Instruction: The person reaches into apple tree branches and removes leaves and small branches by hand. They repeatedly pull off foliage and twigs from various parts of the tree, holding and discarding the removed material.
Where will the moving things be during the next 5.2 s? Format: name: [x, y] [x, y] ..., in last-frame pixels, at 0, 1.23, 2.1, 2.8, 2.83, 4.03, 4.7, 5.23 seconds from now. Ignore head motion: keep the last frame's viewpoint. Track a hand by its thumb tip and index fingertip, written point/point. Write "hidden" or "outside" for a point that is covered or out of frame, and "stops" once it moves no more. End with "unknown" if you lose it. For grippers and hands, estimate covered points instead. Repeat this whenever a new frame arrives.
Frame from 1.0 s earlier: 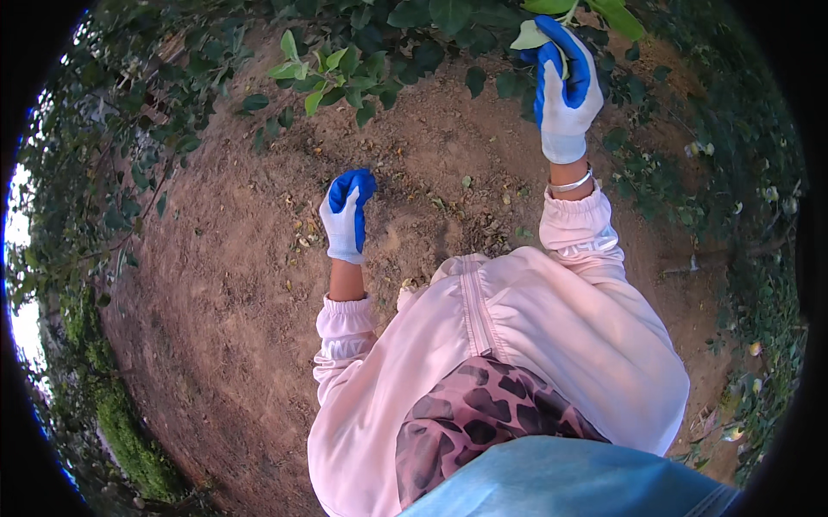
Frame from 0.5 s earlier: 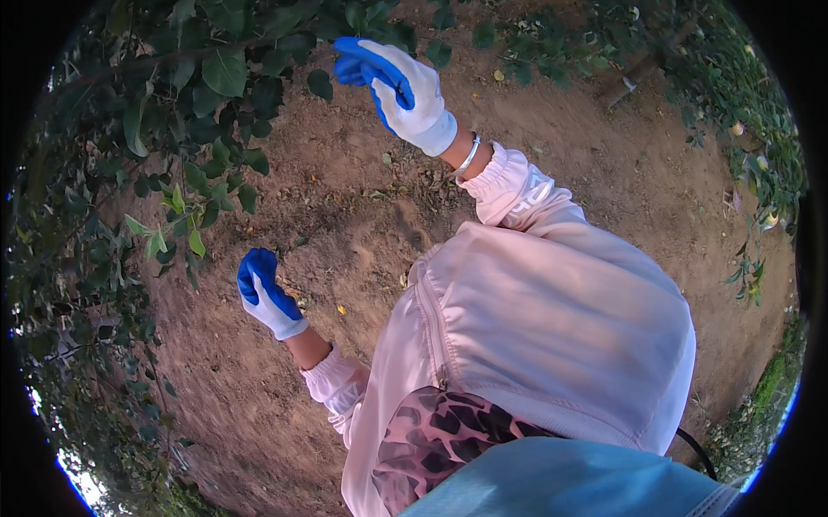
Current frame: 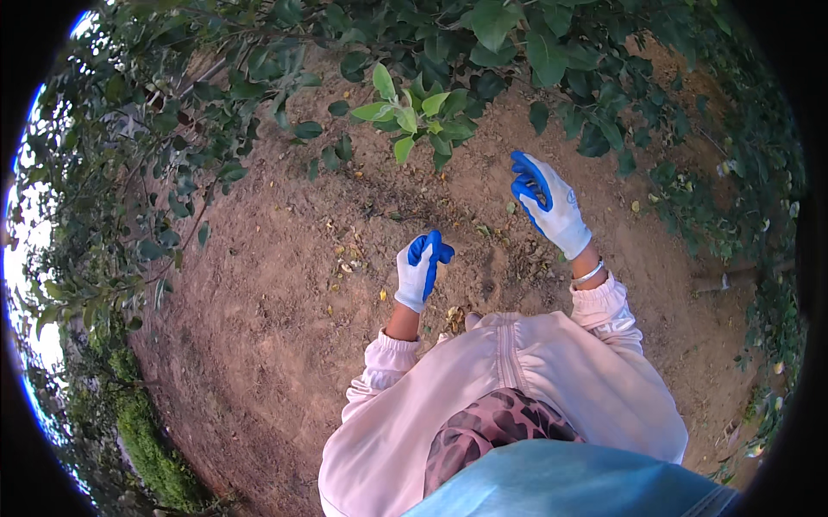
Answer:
leafy apple branch with pale green tip: [84, 300] [84, 300] [131, 350] [190, 379] [188, 377] [163, 393] [157, 405] [155, 412]
long yellow-green spotted leaf: hidden hidden hidden [174, 371] [171, 367] [179, 399] hidden hidden
left hand: [433, 237]/[443, 250] [371, 342]/[373, 328] [253, 397]/[253, 389] [196, 378]/[181, 371] [194, 379]/[180, 372] [169, 368]/[160, 363] [166, 385]/[155, 377] [167, 389]/[153, 372]
right hand: [518, 194]/[522, 155] [391, 263]/[383, 258] [172, 315]/[166, 299] [209, 316]/[200, 308] [207, 317]/[198, 309] [183, 414]/[170, 394] [194, 400]/[175, 391] [173, 402]/[159, 389]

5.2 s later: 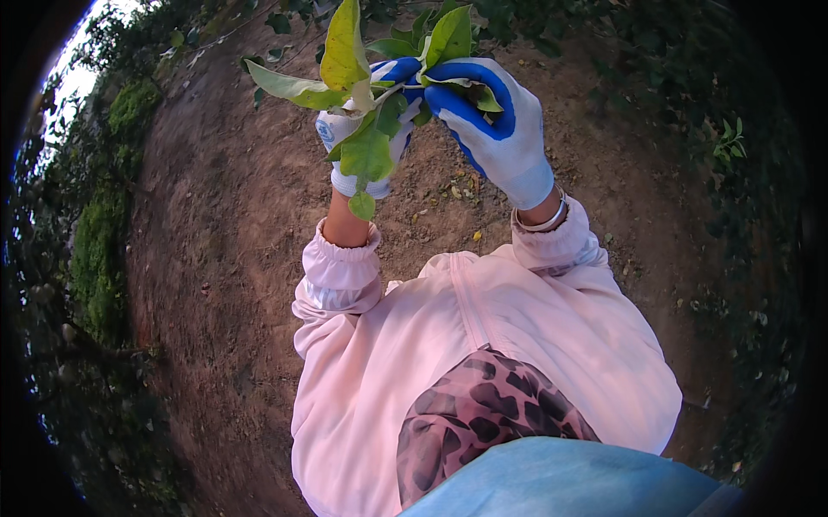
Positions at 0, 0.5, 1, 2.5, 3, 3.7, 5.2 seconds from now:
leafy apple branch with pale green tip: [382, 90] [390, 85] [392, 73] [376, 97] [412, 150] [284, 93] [288, 30]
small green leaf: [484, 98] [500, 85] [515, 85] [500, 97] [512, 160] [503, 132] hidden
left hand: [397, 96]/[392, 61] [398, 91]/[388, 57] [416, 79]/[408, 53] [416, 96]/[413, 81] [446, 160]/[444, 143] [288, 85]/[297, 71] [530, 12]/[527, 2]
right hand: [432, 111]/[443, 72] [464, 103]/[459, 76] [482, 104]/[471, 72] [476, 87]/[449, 92] [499, 172]/[484, 198] [487, 137]/[491, 118] [568, 18]/[560, 15]

